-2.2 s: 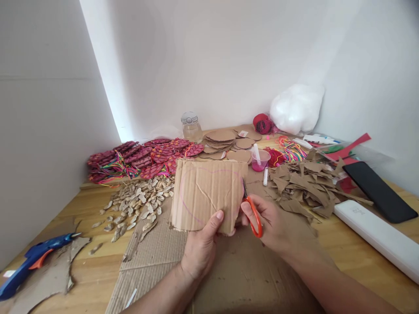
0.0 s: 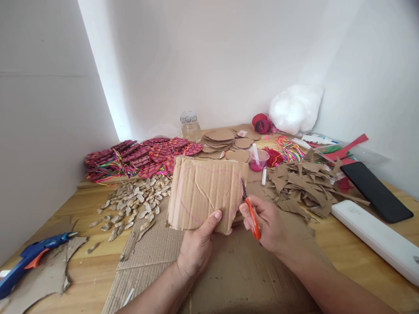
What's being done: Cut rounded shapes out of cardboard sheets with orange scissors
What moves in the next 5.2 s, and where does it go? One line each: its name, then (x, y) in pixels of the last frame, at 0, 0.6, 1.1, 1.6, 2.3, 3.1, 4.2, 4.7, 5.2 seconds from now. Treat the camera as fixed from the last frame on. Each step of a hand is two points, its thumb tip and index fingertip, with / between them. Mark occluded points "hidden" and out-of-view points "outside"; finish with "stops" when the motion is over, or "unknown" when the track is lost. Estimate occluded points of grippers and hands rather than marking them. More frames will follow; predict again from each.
cardboard sheet with pink outline: (206, 194) (207, 195) (206, 192) (208, 191) (207, 191) (203, 189) (205, 189) stops
left hand: (219, 211)/(213, 196) (219, 213)/(211, 197) (217, 211)/(207, 192) (217, 211)/(208, 193) (217, 210)/(207, 190) (215, 206)/(215, 203) (218, 208)/(213, 193) (218, 207)/(217, 201) (216, 207)/(214, 202)

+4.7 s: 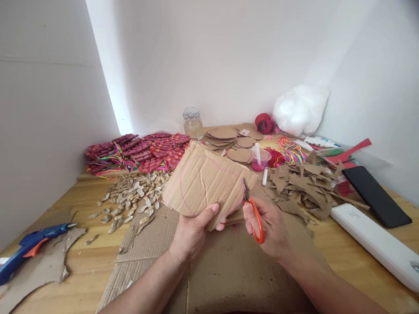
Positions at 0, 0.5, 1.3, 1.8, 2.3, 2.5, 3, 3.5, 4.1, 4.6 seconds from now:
left hand: (219, 205)/(218, 199) (217, 204)/(215, 200) (217, 206)/(216, 201) (217, 205)/(214, 200) (217, 205)/(214, 200) (216, 205)/(213, 199) (213, 206)/(212, 197) stops

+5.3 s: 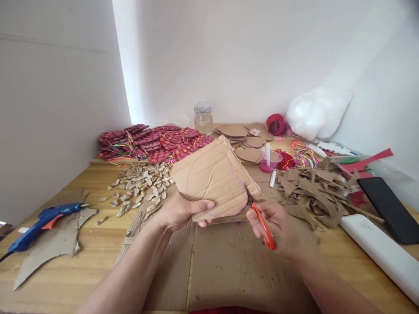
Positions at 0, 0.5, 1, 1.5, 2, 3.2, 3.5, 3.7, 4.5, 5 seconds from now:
cardboard sheet with pink outline: (215, 180) (215, 179) (218, 174) (217, 175) (198, 166) (216, 179) (214, 177) (204, 170) (213, 179) (213, 179)
orange scissors: (259, 217) (261, 217) (259, 212) (256, 212) (264, 214) (287, 192) (292, 187) (258, 203) (254, 210) (253, 210)
left hand: (216, 206)/(215, 200) (217, 205)/(218, 193) (212, 192)/(213, 189) (215, 189)/(213, 187) (197, 176)/(194, 170) (211, 188)/(210, 178) (208, 186)/(208, 177) (199, 180)/(198, 170) (208, 185)/(203, 173) (208, 185)/(203, 172)
right hand: (244, 214)/(259, 228) (249, 209)/(257, 228) (246, 205)/(257, 223) (244, 208)/(255, 224) (255, 205)/(256, 218) unknown

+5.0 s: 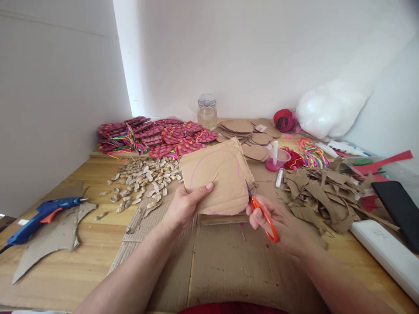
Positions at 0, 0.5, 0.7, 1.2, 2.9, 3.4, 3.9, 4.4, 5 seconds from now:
left hand: (212, 184)/(206, 169) (214, 186)/(207, 169) (214, 186)/(208, 170) (214, 186)/(208, 169) (217, 191)/(213, 177) (219, 192)/(216, 179) (219, 191)/(215, 178) (218, 190)/(214, 176) (218, 190)/(213, 174)
right hand: (252, 209)/(258, 222) (254, 208)/(257, 219) (250, 210)/(262, 222) (247, 213)/(265, 223) (251, 211)/(266, 226) (250, 212)/(266, 226) (250, 212)/(265, 226) (250, 212)/(261, 226) (248, 214)/(265, 229)

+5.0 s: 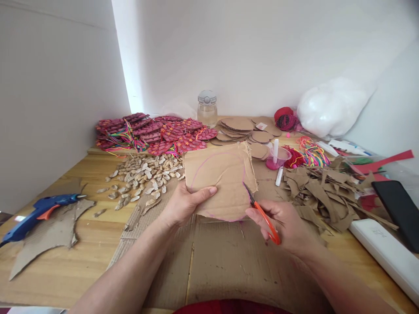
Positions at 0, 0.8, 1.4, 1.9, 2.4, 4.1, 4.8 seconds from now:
cardboard sheet with pink outline: (219, 181) (213, 173) (230, 191) (229, 203) (231, 204) (227, 199) (224, 191)
orange scissors: (262, 215) (261, 218) (282, 198) (283, 205) (283, 205) (329, 174) (307, 183)
left hand: (217, 188)/(212, 171) (208, 181)/(205, 167) (226, 199)/(221, 181) (219, 190)/(215, 177) (220, 192)/(218, 184) (218, 188)/(214, 174) (212, 182)/(208, 169)
right hand: (248, 213)/(264, 227) (247, 218)/(258, 230) (262, 194)/(266, 198) (260, 200)/(266, 207) (261, 205)/(264, 208) (317, 176)/(350, 187) (293, 177)/(302, 189)

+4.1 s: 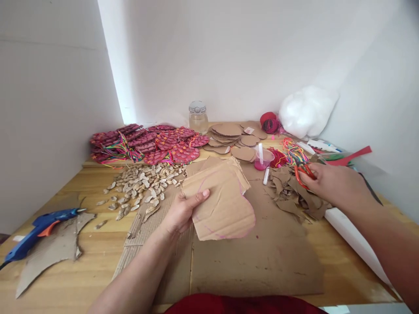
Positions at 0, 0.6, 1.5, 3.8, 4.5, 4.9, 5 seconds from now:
cardboard sheet with pink outline: (219, 201) (216, 194) (216, 198) (225, 207) stops
orange scissors: (302, 172) (286, 181) hidden hidden (265, 210) stops
left hand: (210, 192)/(207, 179) (205, 187)/(202, 175) (207, 188)/(203, 180) (217, 197)/(209, 183) stops
right hand: (294, 174)/(318, 181) (274, 176)/(282, 186) unknown

